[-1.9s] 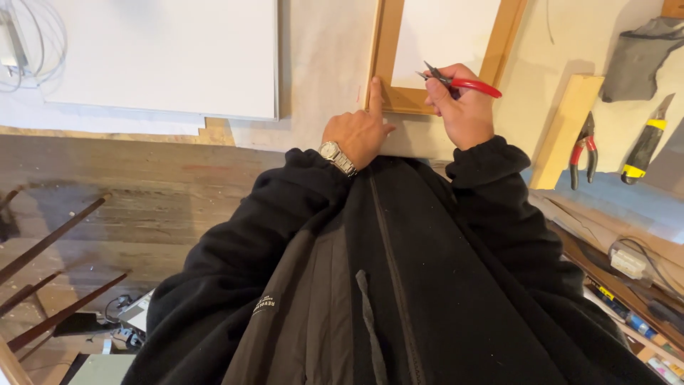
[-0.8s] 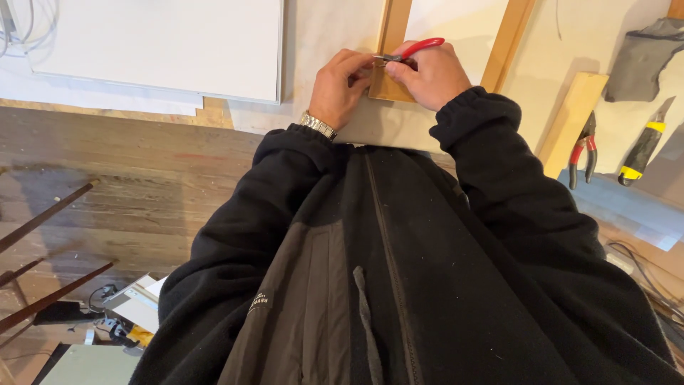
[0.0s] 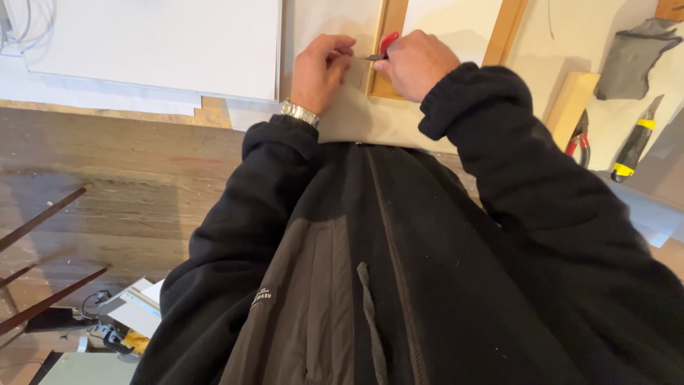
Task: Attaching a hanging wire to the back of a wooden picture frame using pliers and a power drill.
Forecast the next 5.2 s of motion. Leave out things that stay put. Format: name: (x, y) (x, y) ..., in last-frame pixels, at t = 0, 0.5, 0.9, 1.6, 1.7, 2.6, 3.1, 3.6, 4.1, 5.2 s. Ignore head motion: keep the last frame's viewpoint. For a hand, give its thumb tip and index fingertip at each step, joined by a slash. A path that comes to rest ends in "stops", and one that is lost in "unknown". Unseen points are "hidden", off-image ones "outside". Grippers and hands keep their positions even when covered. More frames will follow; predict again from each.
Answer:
small red-handled cutters: (385, 48) (401, 36) (401, 37) (401, 38) (400, 38) (376, 58) (373, 63) (370, 58) (373, 59) (569, 117)
left hand: (344, 59)/(351, 42) (362, 79)/(367, 61) (364, 80)/(366, 63) (365, 79)/(365, 64) (366, 79)/(365, 64) (375, 68)/(376, 58) (374, 69)/(373, 59) (358, 76)/(342, 68) (372, 81)/(356, 98) (352, 86)/(366, 55)
right hand: (375, 66)/(400, 67) (384, 50)/(402, 75) (388, 48)/(394, 68) (386, 52)/(396, 68) (384, 53)/(398, 67) (391, 75)/(401, 79) (389, 76)/(398, 79) (376, 70)/(386, 72) (372, 72)/(392, 72) (559, 105)/(544, 100)

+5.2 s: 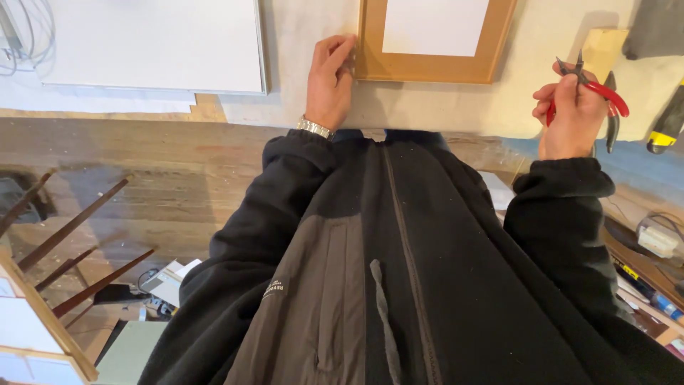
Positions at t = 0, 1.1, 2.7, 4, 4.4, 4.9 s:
small red-handled cutters: (586, 86) (591, 73) (493, 32) hidden hidden (508, 53)
left hand: (341, 69)/(352, 35) (352, 68)/(356, 38) (520, 25)/(522, 26) (528, 42)/(520, 40) (526, 50)/(520, 45) (454, 49)/(468, 14)
right hand: (573, 72)/(557, 68) (565, 72)/(565, 56) (493, 41)/(485, 36) (540, 47)/(542, 44) (535, 62)/(539, 58) (536, 63)/(544, 62)

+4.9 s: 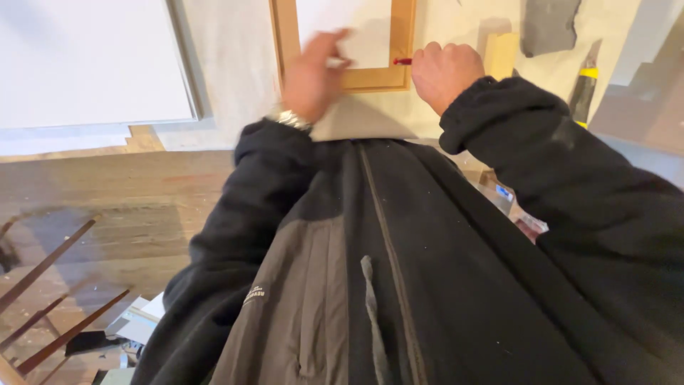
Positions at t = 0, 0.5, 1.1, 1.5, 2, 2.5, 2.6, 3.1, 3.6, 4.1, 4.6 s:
small red-handled cutters: (403, 62) (391, 65) (383, 65) (399, 45) (435, 109) (504, 87) (508, 73) (506, 13) outside (597, 76) (547, 107)
red and black pliers: (517, 108) (517, 108) (517, 108) (517, 108) (517, 108) (517, 108) (517, 108) (517, 108) (517, 108) (517, 108) (534, 99)
left hand: (345, 63)/(347, 32) (273, 79)/(266, 61) (275, 78)/(262, 55) (274, 79)/(269, 35) (249, 62)/(236, 32) (236, 52)/(224, 35) (236, 51)/(223, 35) (240, 44)/(234, 51) (239, 41)/(238, 54) stops
right hand: (428, 68)/(435, 67) (416, 73)/(427, 66) (413, 69)/(425, 67) (415, 64)/(438, 62) (450, 105)/(443, 98) (496, 75)/(477, 73) (504, 66)/(492, 71) (474, 33)/(473, 16) outside (566, 86)/(584, 79) (519, 118)/(539, 105)

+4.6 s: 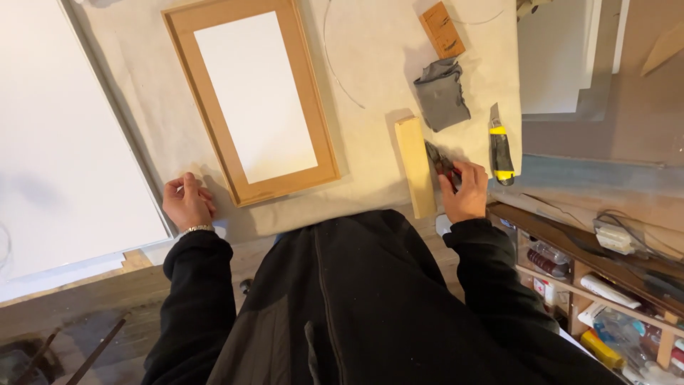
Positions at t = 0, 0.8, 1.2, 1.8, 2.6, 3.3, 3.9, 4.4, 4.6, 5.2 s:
small red-handled cutters: (451, 171) (471, 157) stops
red and black pliers: (439, 166) (469, 153) stops
pale wooden block: (415, 168) (409, 154) (408, 151) (450, 130) (436, 118) (433, 83) (427, 136) (438, 168) (442, 156) (428, 157)
right hand: (443, 179)/(455, 165) (406, 176)/(428, 152) (404, 174)/(418, 148) (437, 155)/(457, 131) (436, 126)/(440, 108) (442, 66)/(444, 47) (418, 144)/(436, 121) (429, 185)/(450, 168) (431, 177)/(454, 158) (364, 125)/(371, 112)

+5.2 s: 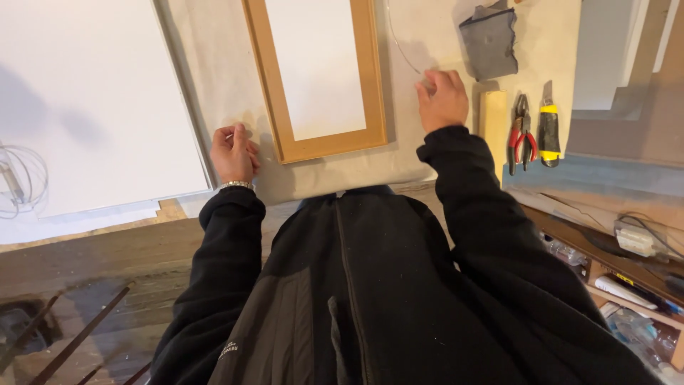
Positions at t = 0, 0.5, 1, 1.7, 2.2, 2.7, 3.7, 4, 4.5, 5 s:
thin hanging wire: (392, 34) (359, 72) (326, 109) (318, 108) (318, 108) hidden hidden hidden hidden hidden
left hand: (239, 124)/(242, 132) (239, 126)/(241, 132) (238, 125)/(241, 133) (247, 145)/(255, 148) (280, 255)/(281, 257) (239, 359)/(242, 359) outside outside outside outside
right hand: (418, 89)/(427, 77) (393, 69)/(394, 70) (377, 84)/(374, 77) (381, 127)/(383, 133) (298, 252)/(301, 242) (250, 349)/(223, 356) outside outside outside outside

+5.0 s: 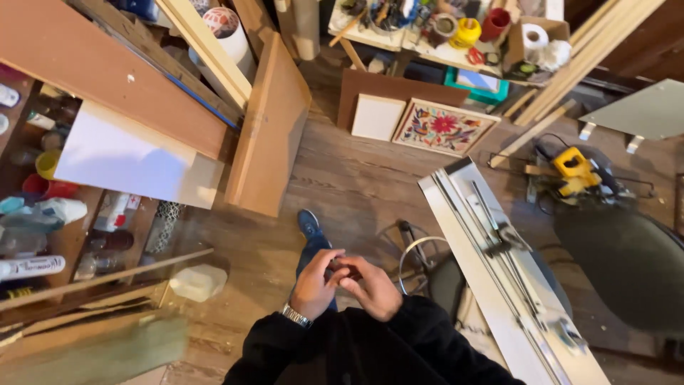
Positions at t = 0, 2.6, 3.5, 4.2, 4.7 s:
left hand: (345, 272)/(341, 252) outside outside outside outside
right hand: (342, 285)/(340, 263) outside outside outside outside

